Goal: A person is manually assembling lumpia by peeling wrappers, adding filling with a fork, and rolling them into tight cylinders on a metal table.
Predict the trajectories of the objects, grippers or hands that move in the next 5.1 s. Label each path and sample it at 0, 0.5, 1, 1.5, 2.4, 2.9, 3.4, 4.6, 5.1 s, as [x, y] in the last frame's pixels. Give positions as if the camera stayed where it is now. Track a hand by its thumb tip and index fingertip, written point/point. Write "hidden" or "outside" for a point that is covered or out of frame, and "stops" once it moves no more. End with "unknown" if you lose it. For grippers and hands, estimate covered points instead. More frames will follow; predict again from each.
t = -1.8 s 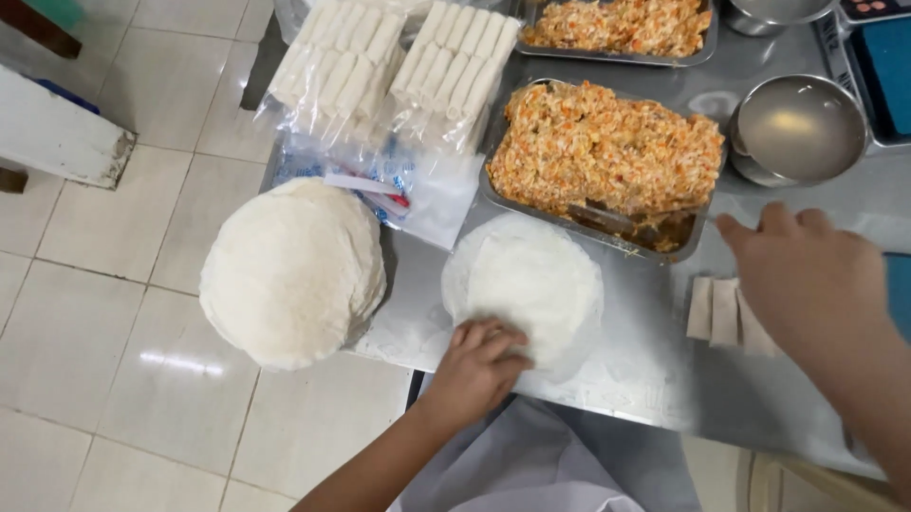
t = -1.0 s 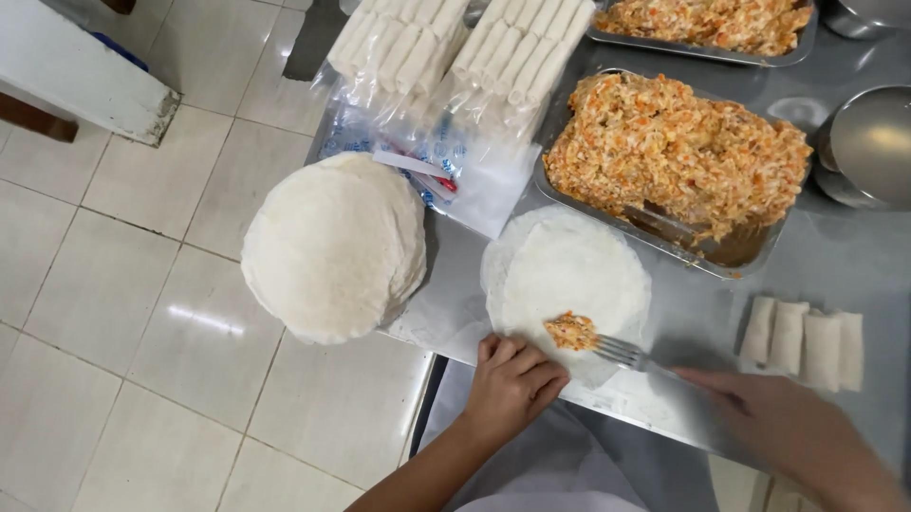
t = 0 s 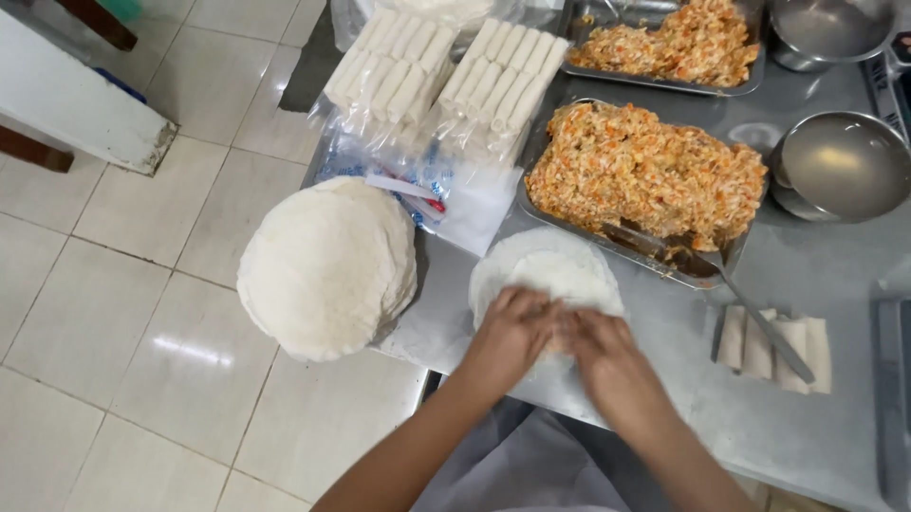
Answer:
lumpia wrapper: [552, 302] [545, 325] [547, 314] [565, 313] [555, 349] [547, 357] [539, 343] [762, 373] hidden
lumpia wrapper: hidden hidden hidden [518, 278] [518, 278] [518, 278] [518, 278] [566, 299] [588, 310]
left hand: [556, 325]/[566, 300] [513, 354]/[519, 339] [536, 345]/[548, 341] [550, 353]/[574, 321] [537, 392]/[548, 384] [544, 383]/[545, 365] [541, 338]/[533, 329] [610, 368]/[609, 315] [515, 285]/[542, 289]
right hand: [579, 362]/[563, 322] [585, 362]/[578, 351] [541, 348]/[543, 286] [571, 356]/[573, 351] [560, 384]/[542, 318] [550, 385]/[551, 375] [548, 359]/[545, 333] [766, 404]/[792, 373] [731, 378]/[671, 352]

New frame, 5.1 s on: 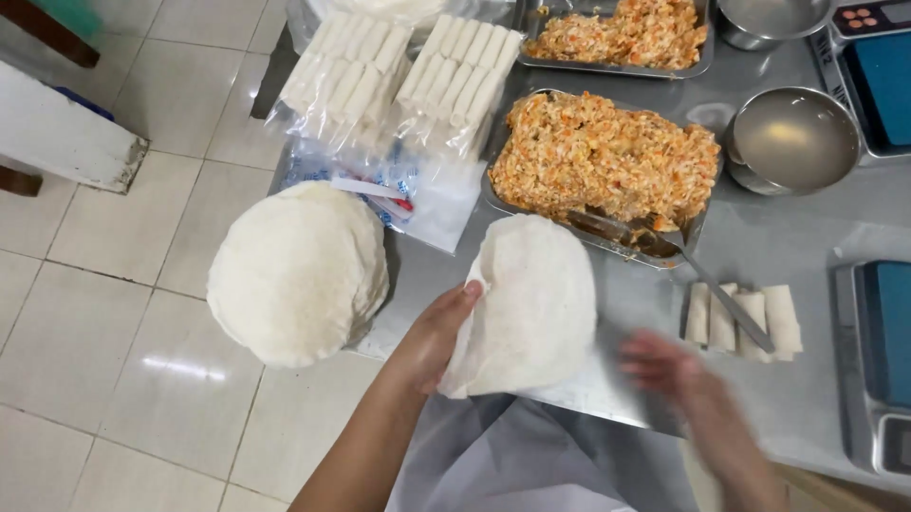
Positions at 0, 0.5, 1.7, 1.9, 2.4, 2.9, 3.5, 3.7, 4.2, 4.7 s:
metal fork: [707, 279] [707, 279] [707, 279] [707, 279] [707, 279] [707, 279] [707, 279] [707, 279] [695, 272] [689, 225]
lumpia wrapper: hidden hidden hidden hidden hidden hidden [580, 367] [560, 343] [572, 328] [540, 289]
lumpia wrapper: [527, 304] [520, 319] [523, 316] [524, 318] [522, 323] [538, 331] [436, 353] [313, 302] [294, 298] [294, 298]
left hand: [476, 281]/[507, 283] [560, 398]/[551, 380] [576, 389]/[562, 368] [554, 368]/[550, 371] [565, 406]/[563, 336] [546, 347]/[547, 332] [365, 317]/[374, 329] [228, 304]/[231, 316] [562, 359]/[577, 348] [591, 275]/[590, 261]
right hand: [691, 359]/[637, 337] [595, 373]/[586, 352] [573, 385]/[588, 332] [582, 382]/[588, 338] [568, 360]/[577, 333] [595, 358]/[584, 335] [663, 337]/[658, 337] [628, 301]/[631, 300] [710, 297]/[704, 273] [766, 271]/[704, 220]

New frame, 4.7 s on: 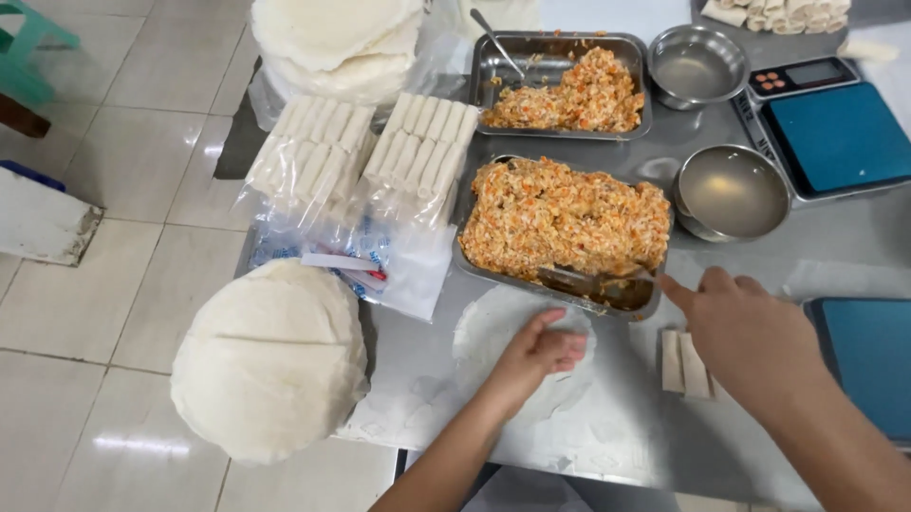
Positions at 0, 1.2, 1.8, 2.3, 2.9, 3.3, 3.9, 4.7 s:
metal fork: [652, 279] [577, 395] [653, 310] [671, 329] stops
lumpia wrapper: [520, 348] [526, 354] [522, 378] [520, 370] [515, 371] [541, 376] [532, 369] [536, 423]
left hand: [567, 333]/[565, 314] [500, 435]/[500, 415] [507, 448]/[510, 435] [518, 408]/[513, 392] [458, 402]/[468, 380] [505, 405]/[540, 404] [539, 411]/[547, 398] [535, 463]/[544, 451]
right hand: [728, 320]/[665, 273] [618, 408]/[576, 396] [711, 355]/[669, 311] [529, 421]/[515, 392] [492, 404]/[487, 396] [555, 415]/[555, 375] [552, 419]/[573, 334] [545, 456]/[524, 382]

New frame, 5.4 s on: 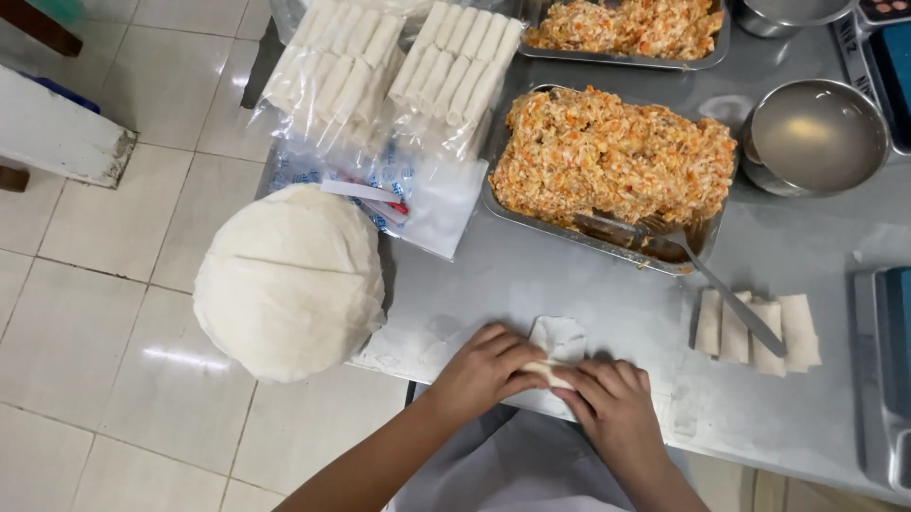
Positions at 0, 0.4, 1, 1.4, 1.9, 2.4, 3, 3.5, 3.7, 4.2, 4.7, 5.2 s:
metal fork: [715, 282] [715, 282] [715, 282] [715, 282] [715, 282] [701, 265] [733, 246] [713, 223] [710, 243] [600, 331] [715, 234] [729, 284]
lumpia wrapper: [552, 358] [558, 339] [554, 329] [759, 399] hidden hidden hidden hidden hidden hidden hidden hidden
lumpia wrapper: [288, 302] [288, 302] [288, 302] [291, 295] [534, 365] [556, 298] [563, 346] [546, 293] [557, 298] [557, 298] [542, 308] [536, 309]
left hand: [548, 384]/[544, 358] [554, 361]/[557, 341] [554, 358]/[544, 294] [322, 304]/[318, 292] [472, 286]/[482, 288] [558, 342]/[551, 340] [526, 353]/[537, 337] [568, 333]/[573, 317] [549, 348]/[568, 333] [527, 376]/[529, 360] [529, 352]/[522, 355] [535, 343]/[527, 334]
right hand: [556, 392]/[558, 371] [557, 361]/[561, 340] [569, 347]/[564, 316] [757, 430]/[783, 402] [857, 370]/[856, 354] [702, 312]/[706, 290] [811, 315]/[762, 262] [780, 288]/[733, 221] [781, 288]/[752, 265] [645, 369]/[622, 338] [770, 269]/[736, 242] [547, 357]/[535, 334]

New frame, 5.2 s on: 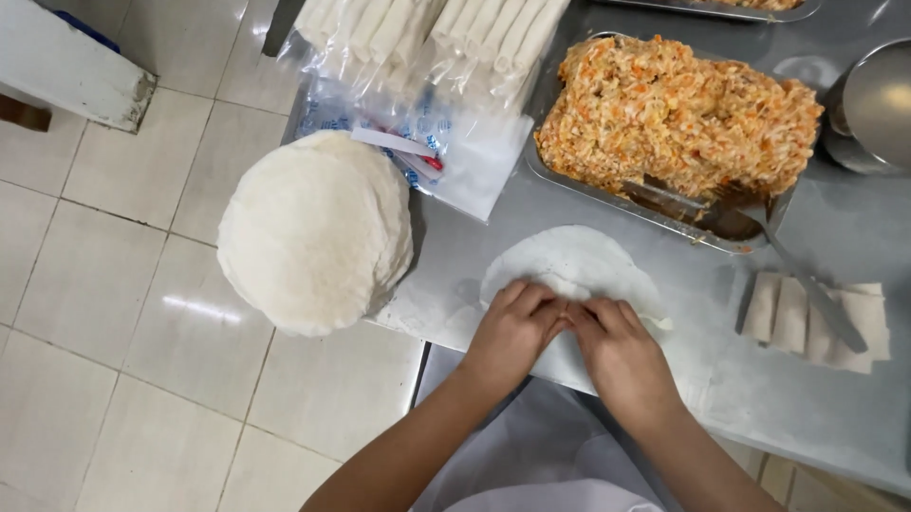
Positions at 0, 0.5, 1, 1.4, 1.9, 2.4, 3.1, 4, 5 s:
lumpia wrapper: [572, 282] [560, 298] [581, 295] [572, 284] [579, 294] [579, 323] [580, 316] [585, 295] hidden
left hand: [572, 316]/[564, 307] [501, 318]/[510, 326] [557, 334]/[582, 330] [554, 330]/[580, 287] [561, 328]/[590, 317] [567, 359]/[583, 357] [567, 324]/[572, 312] [573, 293]/[575, 289] [298, 251]/[305, 264]
right hand: [582, 333]/[571, 308] [537, 344]/[518, 330] [584, 342]/[583, 301] [576, 334]/[575, 319] [872, 151]/outside [586, 348]/[577, 263] [575, 349]/[573, 324] [612, 309]/[598, 297] [654, 378]/[662, 337]

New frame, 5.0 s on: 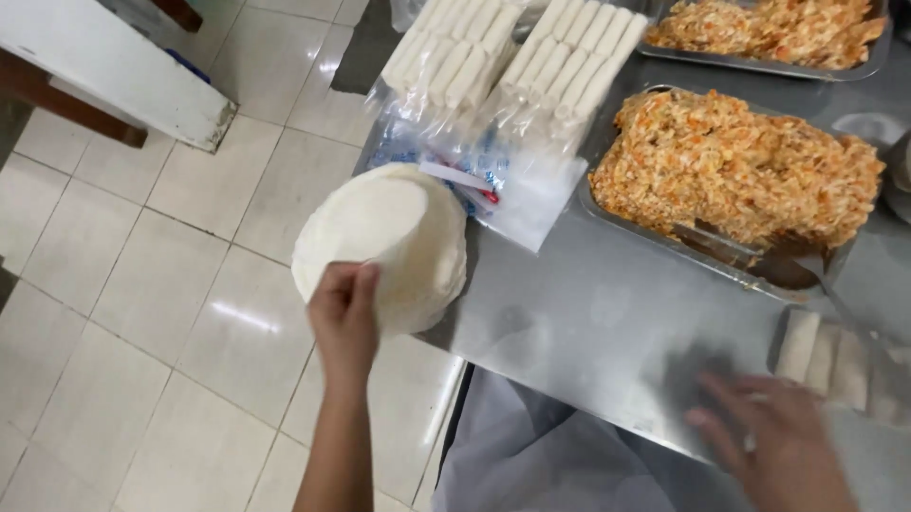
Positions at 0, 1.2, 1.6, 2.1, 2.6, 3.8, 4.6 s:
thin stack of lumpia wrappers: [373, 235] [631, 323] [632, 330] [634, 329] [637, 349] [625, 360] [632, 379]
left hand: [370, 268]/[374, 280] [660, 387]/[651, 398] [643, 374]/[636, 381] [677, 374]/[660, 378] [628, 387]/[610, 381] [635, 317]/[665, 323] [628, 336]/[614, 312]
right hand: [699, 419]/[708, 379] [663, 404]/[657, 384] [662, 405]/[667, 377] [718, 390]/[715, 366] [691, 425]/[692, 400] [689, 413]/[677, 375] [640, 339]/[649, 326]

